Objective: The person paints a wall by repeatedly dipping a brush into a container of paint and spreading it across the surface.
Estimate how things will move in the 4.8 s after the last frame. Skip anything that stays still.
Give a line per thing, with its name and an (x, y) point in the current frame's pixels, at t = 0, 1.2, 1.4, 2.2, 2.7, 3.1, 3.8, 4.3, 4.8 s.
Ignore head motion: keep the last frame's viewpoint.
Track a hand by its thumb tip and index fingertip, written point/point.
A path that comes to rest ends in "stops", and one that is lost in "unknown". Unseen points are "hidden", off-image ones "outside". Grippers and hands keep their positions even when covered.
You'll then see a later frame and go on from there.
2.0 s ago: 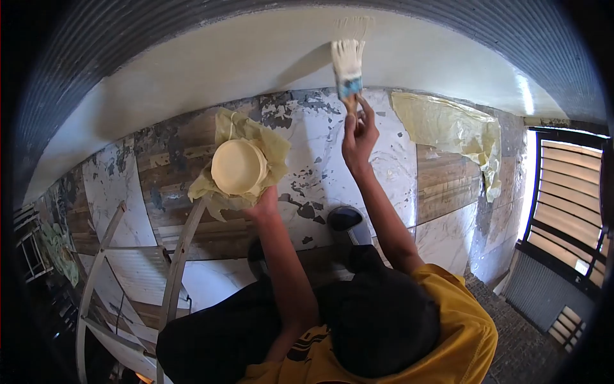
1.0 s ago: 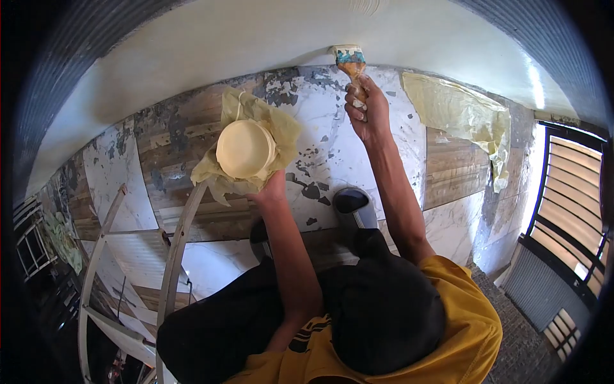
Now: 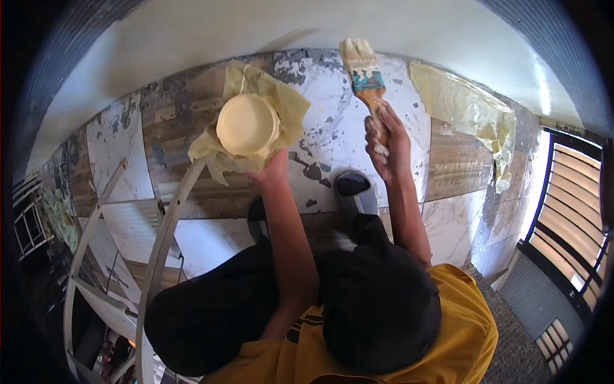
paintbrush with wooden handle and blue band: (367, 84) (374, 0) (385, 2) (367, 69) (376, 37) (398, 9) (399, 9) (392, 42) (339, 49)
right hand: (384, 110)/(373, 99) (395, 27)/(385, 21) (408, 33)/(394, 26) (376, 82)/(370, 80) (388, 52)/(381, 49) (415, 32)/(405, 24) (414, 40)/(401, 28) (390, 77)/(402, 63) (342, 69)/(346, 58)

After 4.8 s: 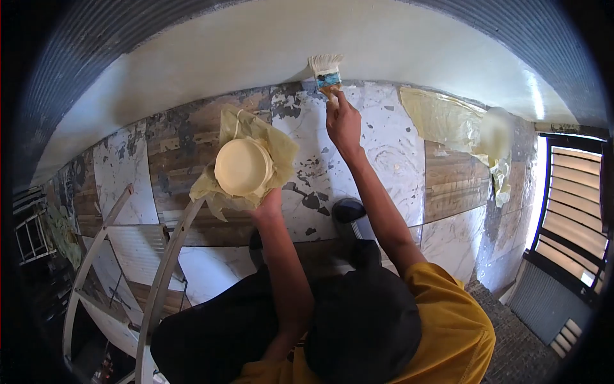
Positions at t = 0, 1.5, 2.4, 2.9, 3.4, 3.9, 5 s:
paintbrush with wooden handle and blue band: (328, 82) (324, 82) (354, 70) (361, 57) (341, 87) (366, 109) (349, 73)
left hand: (221, 182)/(238, 156) (210, 190)/(223, 161) (214, 184)/(228, 158) (220, 179)/(236, 153) (224, 179)/(242, 154) (218, 181)/(232, 157) (244, 180)/(243, 161)
right hand: (333, 101)/(335, 91) (335, 91)/(329, 93) (376, 106)/(366, 93) (360, 89)/(365, 75) (344, 106)/(348, 95) (373, 132)/(372, 126) (378, 116)/(370, 99)

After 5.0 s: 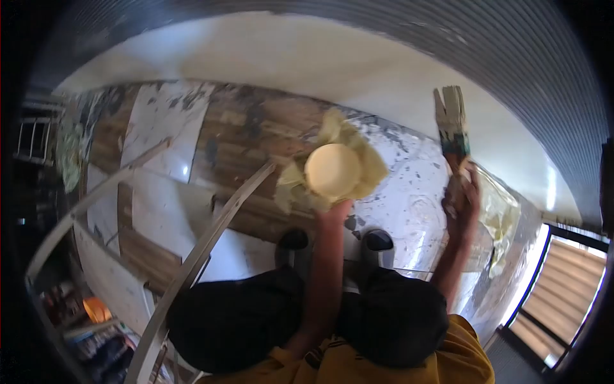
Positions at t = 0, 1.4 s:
paintbrush with wooden handle and blue band: (454, 140) (400, 174)
paint container with yellow plastic wrap: (333, 170) (358, 163)
left hand: (323, 185)/(320, 167) (316, 168)/(348, 141)
right hand: (464, 178)/(459, 164) (422, 214)/(431, 186)

